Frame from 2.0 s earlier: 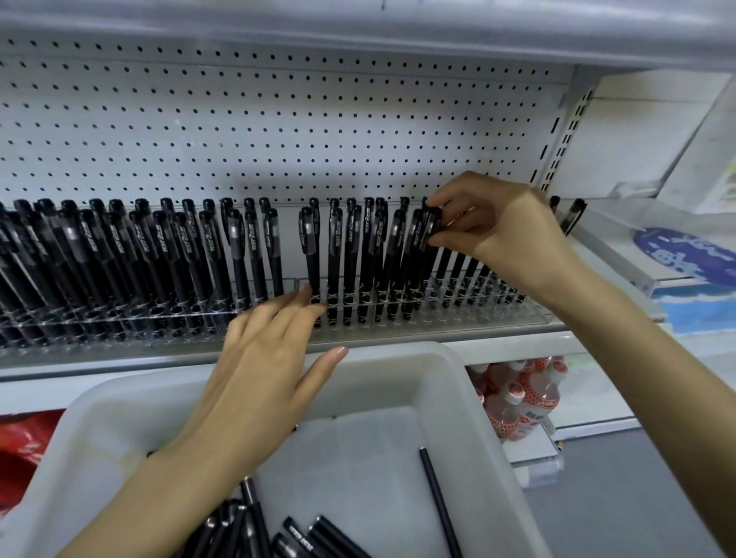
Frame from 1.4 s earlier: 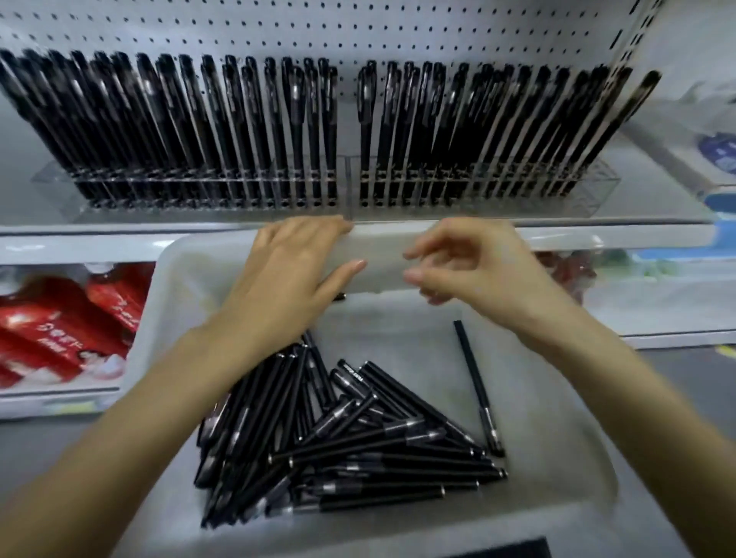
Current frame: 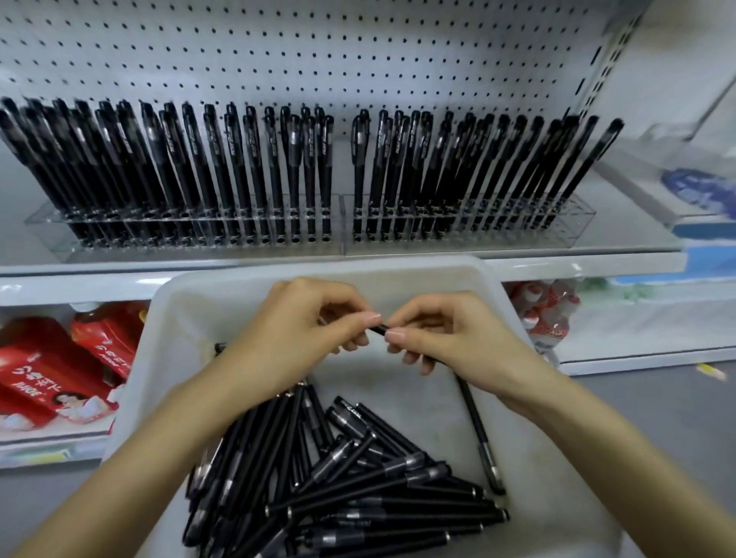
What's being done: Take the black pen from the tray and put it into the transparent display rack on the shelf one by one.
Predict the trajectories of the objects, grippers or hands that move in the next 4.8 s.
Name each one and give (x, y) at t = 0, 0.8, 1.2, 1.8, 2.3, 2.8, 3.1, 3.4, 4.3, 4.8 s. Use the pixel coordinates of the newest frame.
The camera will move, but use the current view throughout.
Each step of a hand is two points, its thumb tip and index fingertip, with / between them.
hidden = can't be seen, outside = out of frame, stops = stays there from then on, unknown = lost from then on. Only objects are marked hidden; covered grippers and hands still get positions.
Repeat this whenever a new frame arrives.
black pen: (382, 330) (462, 227) (534, 133) (491, 163) (485, 169) hidden hidden hidden hidden hidden
black pen: (343, 467) (343, 467) (343, 467) (343, 467) (343, 467) (343, 467) (343, 467) (343, 467) (335, 477) (395, 276)
left hand: (380, 316)/(383, 325) (397, 266)/(402, 281) (419, 226)/(407, 230) (433, 255)/(403, 222) (432, 255)/(403, 229) (435, 254)/(417, 211) (388, 285)/(373, 246) (360, 299)/(344, 257) (353, 292)/(347, 257) (340, 268)/(354, 268)
right hand: (384, 337)/(382, 337) (522, 203)/(505, 189) (564, 80)/(599, 46) (501, 127)/(517, 108) (488, 130)/(500, 115) (511, 107)/(514, 93) (391, 300)/(397, 291) (361, 417)/(371, 403) (362, 419)/(376, 421) (470, 257)/(469, 258)

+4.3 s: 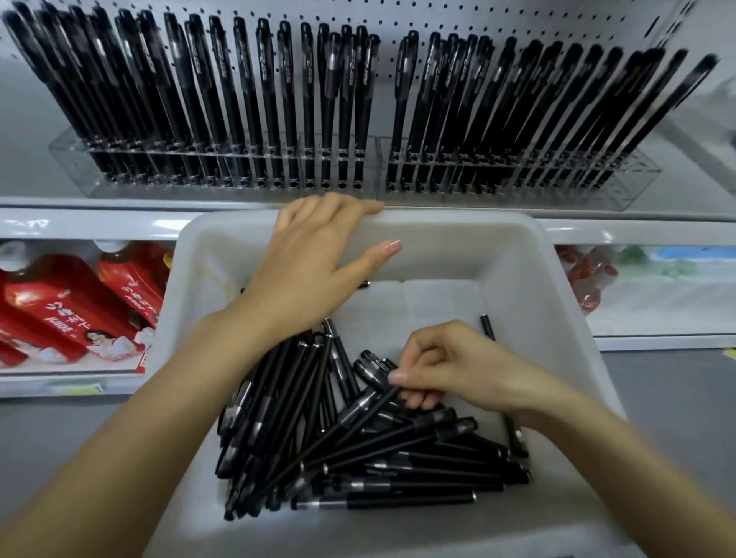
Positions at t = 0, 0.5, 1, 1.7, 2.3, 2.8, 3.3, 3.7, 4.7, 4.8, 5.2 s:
black pen: (357, 426) (432, 229) (437, 233) (536, 190) (590, 79) (544, 125) hidden hidden hidden hidden hidden
black pen: (377, 442) (377, 442) (377, 442) (377, 442) (377, 442) (377, 442) (377, 442) (377, 442) (398, 335) (422, 315) (506, 228)
left hand: (393, 238)/(383, 204) (383, 209)/(395, 213) (400, 219)/(411, 205) (456, 147)/(463, 156) (480, 199)/(445, 163) (473, 208)/(437, 174) (481, 197)/(469, 145) (412, 249)/(385, 207) (447, 218)/(438, 201) (462, 226)/(460, 230) (483, 233)/(495, 231)
right hand: (391, 371)/(405, 375) (525, 206)/(523, 208) (489, 228)/(492, 220) (565, 134)/(570, 123) (627, 36)/outside (568, 80)/(592, 51) (605, 63)/(640, 11) (501, 297)/(508, 260) (461, 345)/(471, 340) (496, 320)/(500, 307) (599, 196)/(602, 159)

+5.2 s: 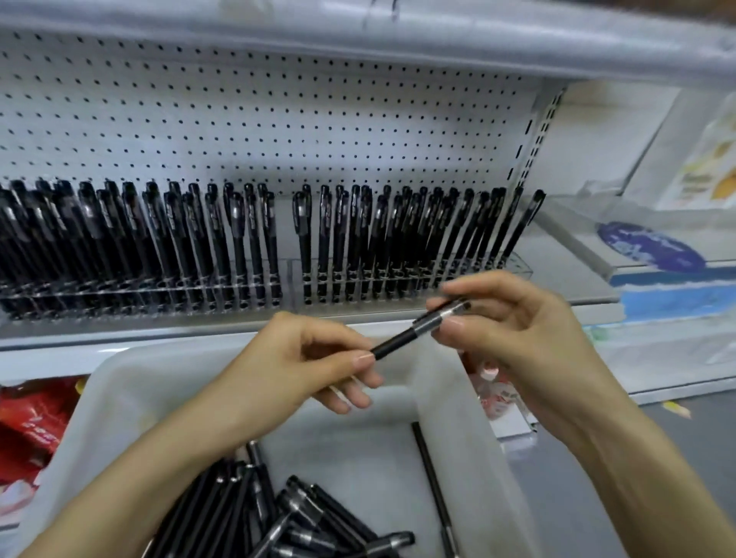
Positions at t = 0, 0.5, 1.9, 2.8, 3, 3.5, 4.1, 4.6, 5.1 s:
black pen: (405, 337) (442, 277) (454, 227) (450, 231) (446, 239) hidden hidden hidden hidden
black pen: (368, 549) (368, 549) (368, 549) (368, 549) (368, 549) (368, 549) (368, 549) outside (390, 382)
left hand: (367, 357)/(377, 355) (424, 309)/(413, 306) (381, 331)/(352, 283) (382, 331)/(353, 284) (382, 332)/(353, 285) (389, 320)/(365, 265) (315, 358)/(308, 315) (315, 360)/(306, 321) (401, 382)/(401, 370)
right hand: (446, 327)/(445, 295) (466, 250)/(479, 226) (449, 221)/(473, 181) (450, 225)/(463, 183) (450, 231)/(461, 192) (462, 230)/(474, 187) (327, 520)/(347, 496) (355, 553)/(373, 536) (420, 384)/(423, 362)

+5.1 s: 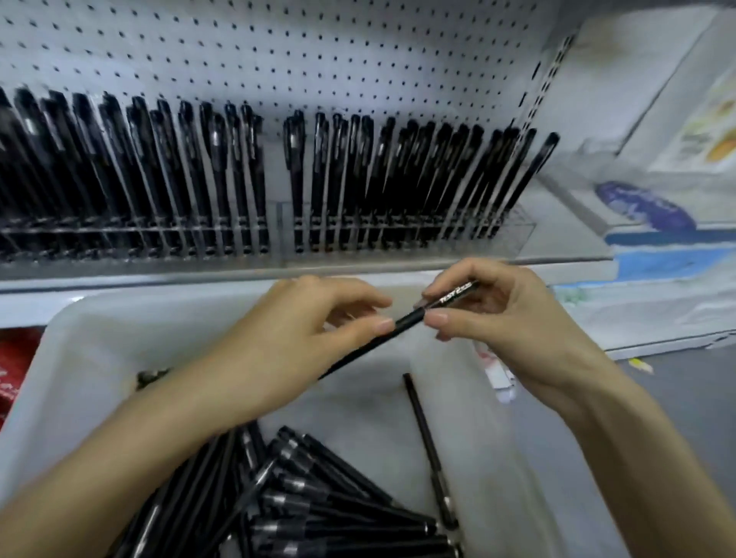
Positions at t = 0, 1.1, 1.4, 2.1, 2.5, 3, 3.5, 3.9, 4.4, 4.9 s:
black pen: (400, 326) (494, 158) (480, 167) (473, 176) hidden hidden hidden hidden hidden hidden
black pen: hidden hidden hidden hidden hidden (360, 499) (360, 499) (360, 499) (371, 492) (402, 306)
left hand: (411, 326)/(408, 315) (407, 267)/(376, 235) (404, 271)/(373, 240) (405, 272)/(374, 240) (407, 265)/(383, 229) (310, 311)/(295, 264) (294, 321)/(281, 264) (293, 321)/(279, 263) (296, 313)/(284, 267) (402, 299)/(423, 312)
right hand: (430, 329)/(433, 306) (497, 144)/(525, 106) (483, 152)/(503, 114) (477, 163)/(488, 128) (501, 150)/(512, 109) (330, 455)/(342, 429) (306, 503)/(321, 468) (289, 522)/(310, 497) (296, 487)/(307, 486) (423, 254)/(421, 190)

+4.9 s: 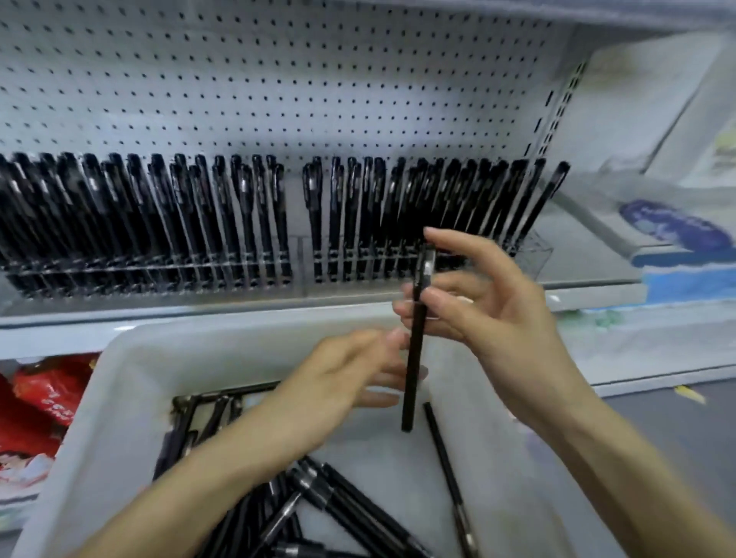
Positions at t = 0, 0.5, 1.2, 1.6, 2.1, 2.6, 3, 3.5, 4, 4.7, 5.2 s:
black pen: (416, 336) (493, 218) (513, 187) (506, 187) (489, 212) (482, 221) hidden hidden hidden hidden hidden
black pen: hidden hidden hidden hidden hidden hidden hidden (347, 519) (350, 522) (375, 477) (370, 476)
black pen: hidden hidden hidden hidden hidden hidden hidden (360, 515) (360, 516) (383, 473) (378, 455)
left hand: (409, 333)/(432, 345) (493, 248)/(485, 245) (459, 291)/(441, 268) (458, 288)/(440, 267) (457, 288)/(440, 265) (456, 288)/(439, 266) (464, 295)/(446, 250) (317, 343)/(307, 301) (314, 347)/(306, 295) (316, 349)/(306, 297) (321, 348)/(308, 296)
right hand: (428, 291)/(425, 232) (529, 165)/(554, 117) (532, 153)/(567, 117) (521, 156)/(552, 121) (503, 195)/(526, 150) (499, 205)/(510, 168) (507, 202)/(518, 162) (332, 509)/(342, 460) (326, 517)/(344, 480) (329, 433)/(328, 387) (312, 436)/(325, 418)

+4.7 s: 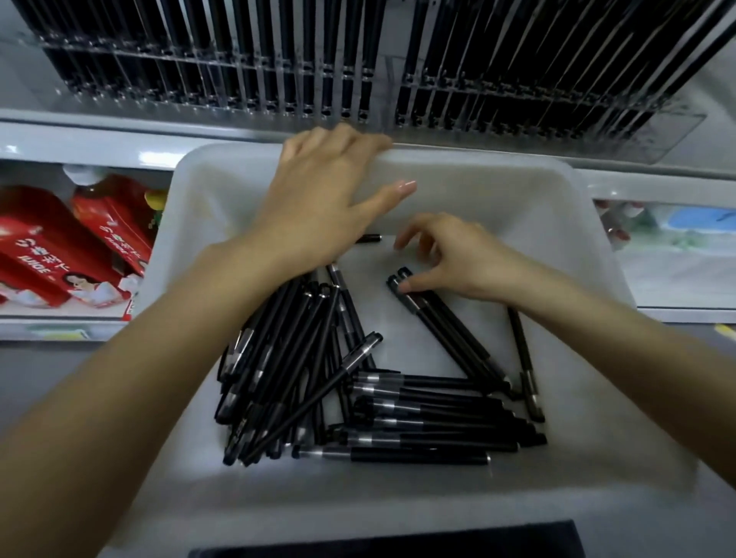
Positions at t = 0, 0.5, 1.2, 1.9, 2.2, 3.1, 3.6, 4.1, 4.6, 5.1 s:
black pen: (439, 334) (435, 332) (463, 230) outside outside (702, 35) hidden hidden hidden hidden
black pen: (453, 329) (452, 311) (452, 311) (452, 311) (452, 311) (452, 311) (452, 311) (453, 332) (448, 276) outside
left hand: (416, 178)/(392, 132) (419, 180)/(394, 132) (397, 105)/(405, 110) (597, 137)/(556, 104) (571, 149)/(537, 107) (570, 148)/(537, 110) (538, 144)/(502, 74) (437, 176)/(400, 128) (371, 56)/(393, 62) (615, 109)/(593, 56)
right hand: (395, 288)/(396, 246) (376, 289)/(391, 276) (437, 179)/(455, 154) outside outside outside (604, 107)/(617, 65) (404, 296)/(419, 273) (437, 232)/(447, 195) outside

